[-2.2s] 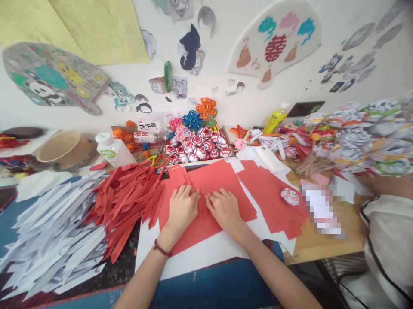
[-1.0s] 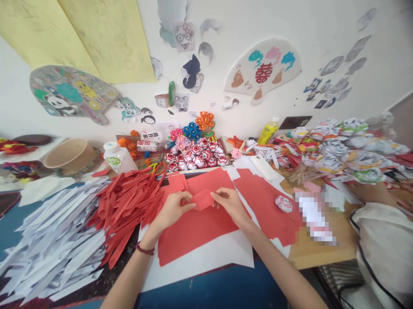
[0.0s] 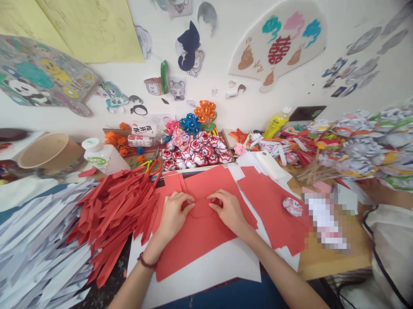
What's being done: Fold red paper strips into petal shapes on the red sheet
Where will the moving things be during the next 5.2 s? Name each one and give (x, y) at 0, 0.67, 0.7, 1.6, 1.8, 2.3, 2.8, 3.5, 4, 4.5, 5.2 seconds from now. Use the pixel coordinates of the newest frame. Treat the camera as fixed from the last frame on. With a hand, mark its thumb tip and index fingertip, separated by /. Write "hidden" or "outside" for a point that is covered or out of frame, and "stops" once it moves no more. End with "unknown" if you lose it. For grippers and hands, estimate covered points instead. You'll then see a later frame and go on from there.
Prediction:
right hand: (212, 203)/(208, 200) (211, 202)/(207, 201) (211, 202)/(207, 201) (212, 200)/(207, 205) (213, 200)/(206, 205) (215, 198)/(206, 201) (212, 201)/(206, 198) (213, 204)/(207, 203) (212, 205)/(208, 207) (212, 206)/(210, 214) (215, 208)/(208, 207)

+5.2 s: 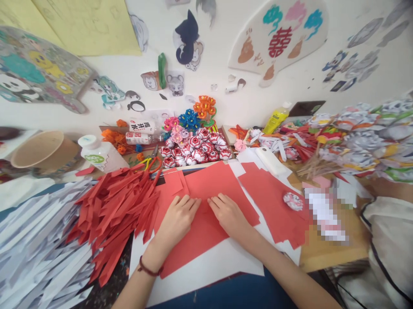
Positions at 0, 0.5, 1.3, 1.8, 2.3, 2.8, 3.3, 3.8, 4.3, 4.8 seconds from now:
red paper strip folded into a petal: (204, 205) (205, 205) (203, 208) (205, 214) (208, 208) (208, 196) (209, 197) (207, 200) stops
left hand: (192, 208)/(202, 200) (193, 208)/(203, 200) (197, 202)/(198, 204) (202, 208)/(202, 214) (203, 206)/(203, 210) (202, 200)/(201, 200) (207, 204)/(202, 210) (202, 199)/(201, 208) (197, 197)/(201, 208) (198, 197)/(197, 201)
right hand: (217, 204)/(209, 204) (219, 207)/(208, 201) (207, 205)/(206, 199) (207, 207)/(209, 210) (208, 207)/(207, 196) (203, 209)/(203, 199) (207, 209)/(208, 212) (208, 213)/(213, 217) stops

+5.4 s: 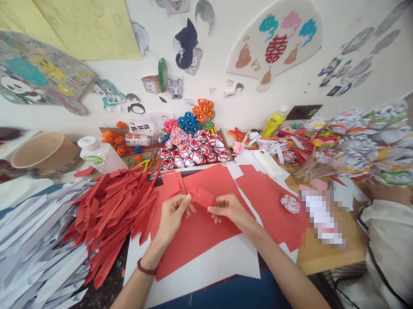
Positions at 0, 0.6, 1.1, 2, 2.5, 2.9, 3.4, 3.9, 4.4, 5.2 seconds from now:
red paper strip folded into a petal: (202, 198) (203, 203) (203, 205) (202, 206) (205, 206) stops
left hand: (190, 196)/(193, 205) (192, 202)/(191, 203) (196, 207)/(196, 201) (197, 204)/(201, 201) (196, 208)/(204, 205) (196, 210)/(201, 206) (195, 211)/(202, 207) (197, 211)/(202, 206) (195, 209)/(200, 203) (192, 209)/(204, 204)
right hand: (209, 209)/(213, 213) (210, 207)/(212, 205) (213, 204)/(213, 203) (211, 205)/(206, 202) (214, 202)/(209, 206) (216, 204)/(211, 209) (208, 208)/(208, 205) (210, 206)/(212, 210) (213, 207)/(213, 214) (214, 210)/(210, 212)

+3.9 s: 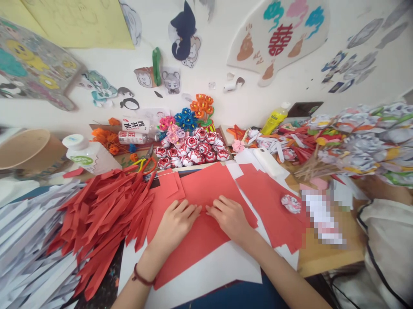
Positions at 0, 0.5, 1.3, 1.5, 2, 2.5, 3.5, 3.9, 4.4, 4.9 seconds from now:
red paper strip folded into a petal: (203, 210) (203, 211) (204, 210) (203, 211) (203, 211) (204, 210) (206, 220) (202, 237) hidden hidden
left hand: (195, 213)/(201, 208) (194, 212)/(199, 205) (190, 212)/(203, 206) (196, 208)/(199, 205) (197, 210)/(198, 209) (193, 214)/(193, 219) (201, 222)/(201, 227) (190, 241)/(193, 244) (106, 234)/(104, 215) (166, 197)/(170, 194)
right hand: (210, 208)/(211, 212) (212, 210)/(212, 216) (214, 213)/(209, 214) (211, 209)/(210, 215) (212, 210)/(209, 211) (220, 209)/(209, 209) (213, 217)/(210, 223) (218, 229)/(207, 239) (217, 205)/(211, 204) (217, 206)/(209, 205)

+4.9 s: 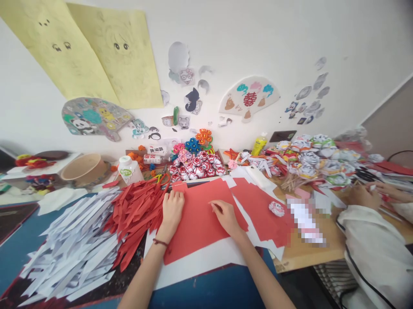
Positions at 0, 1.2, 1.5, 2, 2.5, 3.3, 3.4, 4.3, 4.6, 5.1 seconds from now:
red rectangular paper strip: (179, 189) (204, 226) (206, 225) (208, 223) (209, 222) (209, 222) (209, 222) (209, 223) (209, 224) (202, 221)
left hand: (179, 198)/(181, 197) (198, 224)/(200, 223) (194, 231)/(200, 220) (202, 237)/(211, 224) (203, 236)/(210, 222) (202, 234)/(209, 220) (202, 234)/(209, 220) (203, 233)/(209, 221) (203, 229)/(207, 220) (189, 235)/(191, 224)
right hand: (215, 205)/(209, 204) (215, 219)/(211, 221) (215, 219)/(210, 220) (212, 215)/(209, 211) (220, 231)/(209, 217) (221, 229)/(210, 217) (221, 230)/(210, 217) (221, 230)/(210, 218) (216, 226)/(209, 219) (220, 232)/(209, 219)

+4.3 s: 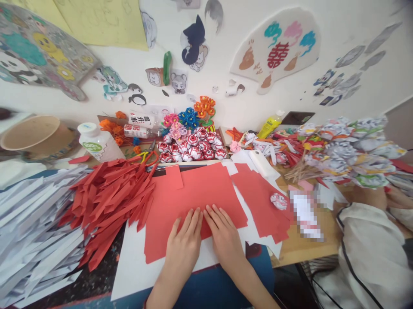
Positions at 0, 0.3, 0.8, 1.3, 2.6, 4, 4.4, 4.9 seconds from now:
red rectangular paper strip: (203, 215) (202, 217) (194, 212) (196, 215) (207, 221) (204, 219) (199, 215) (200, 211)
left hand: (195, 229)/(204, 214) (196, 225)/(201, 213) (177, 232)/(180, 218) (188, 232)/(195, 217) (189, 228)/(194, 216) (197, 208)/(197, 204) (193, 198)/(192, 205) (193, 198)/(196, 196)
right hand: (217, 226)/(204, 211) (211, 221)/(203, 212) (215, 227)/(203, 212) (211, 225)/(197, 213) (233, 219)/(221, 209) (207, 207)/(205, 216) (205, 198)/(204, 203) (206, 194)/(205, 196)

